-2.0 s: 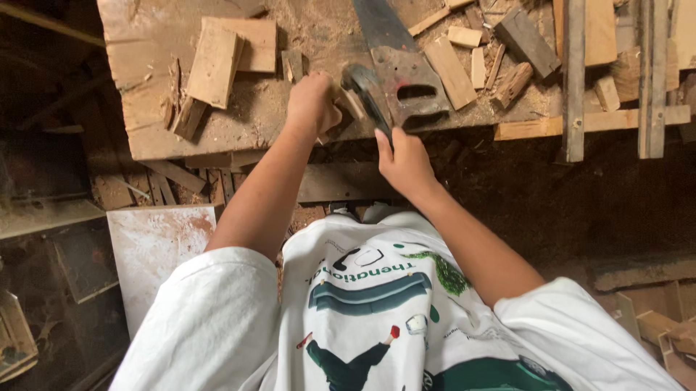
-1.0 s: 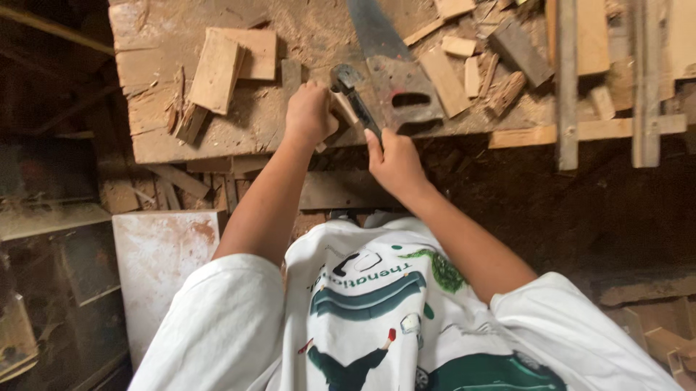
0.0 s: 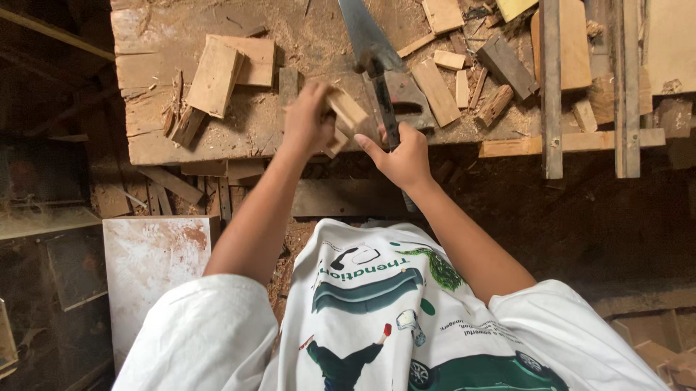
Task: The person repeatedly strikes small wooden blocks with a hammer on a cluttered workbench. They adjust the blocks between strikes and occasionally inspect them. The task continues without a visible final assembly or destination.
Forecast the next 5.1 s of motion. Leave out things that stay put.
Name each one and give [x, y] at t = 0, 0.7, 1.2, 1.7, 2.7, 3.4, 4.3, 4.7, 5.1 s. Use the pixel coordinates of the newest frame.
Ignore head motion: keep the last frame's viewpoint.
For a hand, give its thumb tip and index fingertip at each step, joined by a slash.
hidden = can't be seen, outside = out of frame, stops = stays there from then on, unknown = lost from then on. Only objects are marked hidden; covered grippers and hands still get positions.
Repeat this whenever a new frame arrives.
claw hammer with black handle: [384, 106] [380, 102] [408, 96] [406, 97] [432, 93] [433, 95] [467, 106] [433, 113] [426, 117]
small U-shaped wooden block assembly: [343, 117] [349, 141] [343, 116] [344, 118] [337, 107] [364, 122] [339, 105] [337, 107] [341, 103]
left hand: [328, 116]/[335, 93] [337, 140]/[345, 116] [338, 132]/[323, 100] [314, 116]/[327, 111] [312, 110]/[312, 88] [352, 145]/[349, 86] [331, 130]/[319, 63] [323, 130]/[315, 80] [331, 131]/[321, 86]
right hand: [359, 141]/[384, 142] [356, 148]/[373, 140] [371, 124]/[392, 127] [374, 134]/[393, 138] [411, 118]/[414, 132] [396, 139]/[423, 131] [440, 120]/[443, 138] [419, 130]/[423, 147] [412, 134]/[416, 147]

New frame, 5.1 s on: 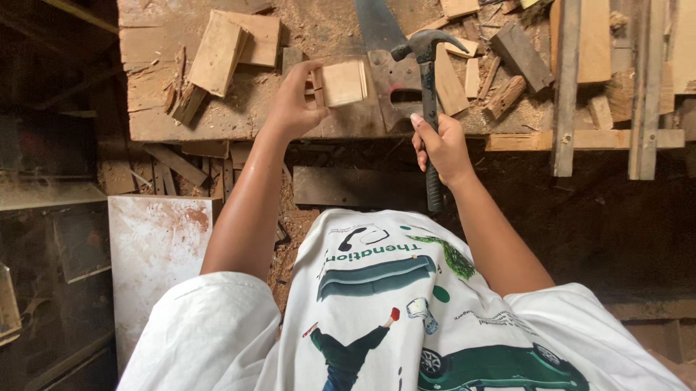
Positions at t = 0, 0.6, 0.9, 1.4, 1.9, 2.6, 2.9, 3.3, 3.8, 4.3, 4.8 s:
claw hammer with black handle: [430, 100] [421, 107] [429, 106] [530, 110] [572, 126] [572, 116] [482, 128] [393, 117] [398, 120] [360, 35] [334, 53]
small U-shaped wooden block assembly: [344, 85] [334, 89] [332, 69] [353, 74] [353, 74] [353, 74] [353, 74] [353, 74] [353, 74] [334, 72] [334, 79]
left hand: [332, 114]/[323, 66] [331, 107]/[317, 63] [344, 84]/[307, 47] [457, 21]/[460, 22] [503, 26]/[497, 25] [470, 32]/[469, 37] [330, 58]/[328, 46] [328, 75]/[324, 70] [326, 76]/[324, 76] [343, 104]/[313, 61] [334, 99]/[321, 59]
right hand: [415, 117]/[419, 132] [416, 127]/[420, 143] [424, 130]/[428, 145] [514, 129]/[515, 147] [553, 139]/[551, 156] [544, 138]/[541, 150] [462, 147]/[465, 161] [380, 141]/[388, 156] [377, 146]/[391, 159] [343, 87]/[361, 63] [346, 95]/[346, 64]

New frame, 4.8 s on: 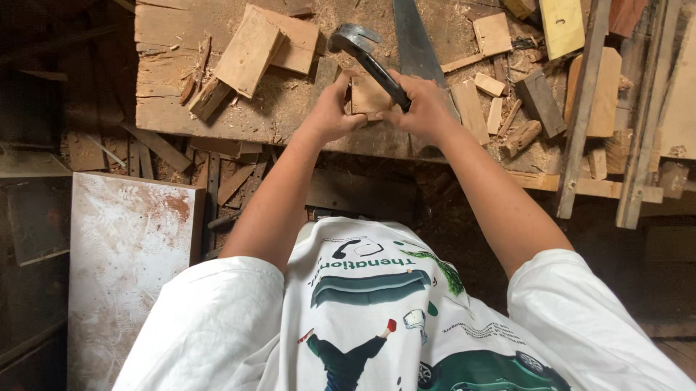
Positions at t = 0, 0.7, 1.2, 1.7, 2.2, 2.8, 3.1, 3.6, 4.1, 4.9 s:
claw hammer with black handle: [378, 74] [380, 76] [409, 80] [453, 121] [442, 129] [421, 133] [418, 133] [408, 132] stops
small metal nail: hidden hidden hidden [366, 89] [374, 99] [372, 102] [373, 103] hidden hidden [370, 102]
left hand: [368, 117]/[361, 76] [366, 116]/[366, 77] [341, 92]/[349, 72] [371, 92]/[377, 95] [374, 101]/[377, 100] [374, 105]/[375, 106] [375, 104]/[375, 104] [372, 106]/[372, 107] [372, 106]/[371, 104] [375, 106]/[375, 100]
right hand: [382, 115]/[388, 86] [386, 114]/[387, 94] [391, 113]/[409, 99] [429, 143]/[431, 147] [435, 148]/[426, 164] [422, 156]/[421, 171] [421, 162]/[419, 156] [414, 161]/[420, 163] [417, 163]/[417, 155] [413, 164]/[420, 174]

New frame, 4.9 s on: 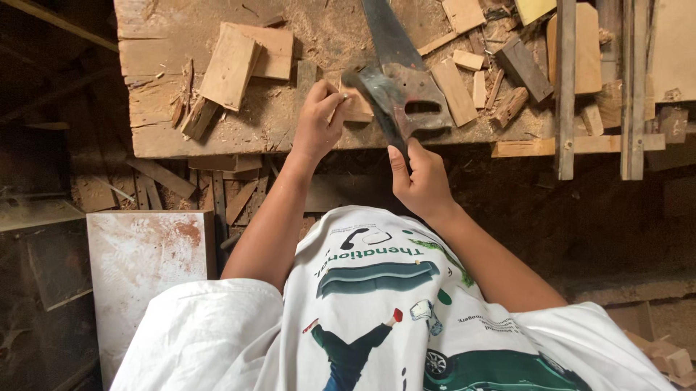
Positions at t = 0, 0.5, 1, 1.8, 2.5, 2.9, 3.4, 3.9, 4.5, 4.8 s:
claw hammer with black handle: [386, 119] [390, 118] [379, 119] [372, 133] [384, 106] [405, 113] [400, 113] [388, 111] stops
small U-shaped wooden block assembly: [353, 100] [355, 95] [351, 94] [352, 93] [357, 92] [330, 82] stops
small metal nail: [346, 98] [347, 99] [347, 101] [349, 99] [351, 98] [353, 96] [356, 95] stops
left hand: [351, 100]/[350, 95] [352, 117]/[341, 71] [355, 115]/[333, 75] [350, 116]/[333, 78] [352, 117]/[335, 80] [352, 103]/[333, 73] [340, 103]/[341, 88] [344, 107]/[338, 88] [340, 117]/[337, 91] [339, 112]/[337, 93]
right hand: [392, 150]/[402, 159] [396, 147]/[399, 130] [385, 151]/[391, 110] [381, 162]/[384, 122] [383, 130]/[386, 92] [405, 137]/[402, 111] [402, 133]/[408, 109] [391, 138]/[397, 113] stops

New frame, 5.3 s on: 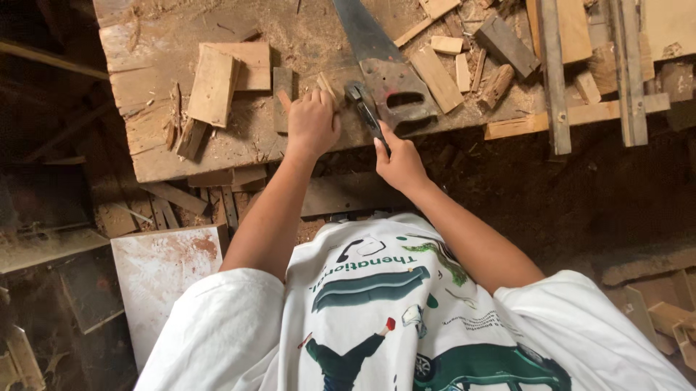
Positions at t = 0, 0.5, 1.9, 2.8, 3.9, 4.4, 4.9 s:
claw hammer with black handle: [370, 119] [410, 100] [364, 121] [343, 129] [357, 126] [351, 108] [358, 126]
left hand: [333, 119]/[321, 104] [313, 95]/[316, 88] [309, 100]/[318, 98] [309, 100]/[318, 103] [311, 100]/[320, 101] stops
right hand: [376, 145]/[379, 122] [403, 129]/[412, 109] [371, 157]/[374, 121] [356, 158]/[352, 123] [366, 155]/[368, 126] [362, 152]/[361, 116] [364, 153]/[367, 124]

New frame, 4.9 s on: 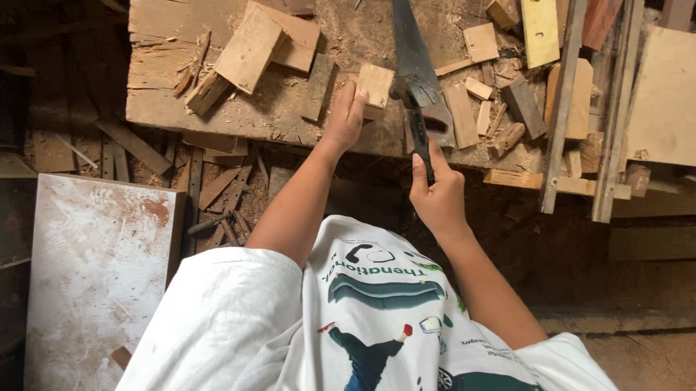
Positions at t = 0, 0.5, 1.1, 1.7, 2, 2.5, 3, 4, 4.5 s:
claw hammer with black handle: [418, 130] [436, 124] [417, 119] [412, 124] [414, 125] [410, 137] [416, 138] [403, 120] [408, 123]
small U-shaped wooden block assembly: [373, 90] [375, 83] [363, 82] [361, 87] [360, 86] [362, 87] [352, 100] [349, 91] [349, 91]
left hand: [361, 91]/[360, 98] [376, 114]/[369, 82] [351, 116]/[360, 91] [352, 123]/[359, 95] [352, 120]/[357, 97] [352, 109]/[359, 99] [363, 97]/[358, 89] [361, 85]/[354, 73] [363, 86]/[358, 73]
right hand: [415, 158]/[426, 132] [432, 148]/[440, 126] [411, 144]/[422, 122] [408, 146]/[419, 123] [409, 144]/[419, 121] [406, 160]/[414, 139] [415, 163]/[422, 139] [400, 151]/[411, 120] [405, 147]/[414, 117]

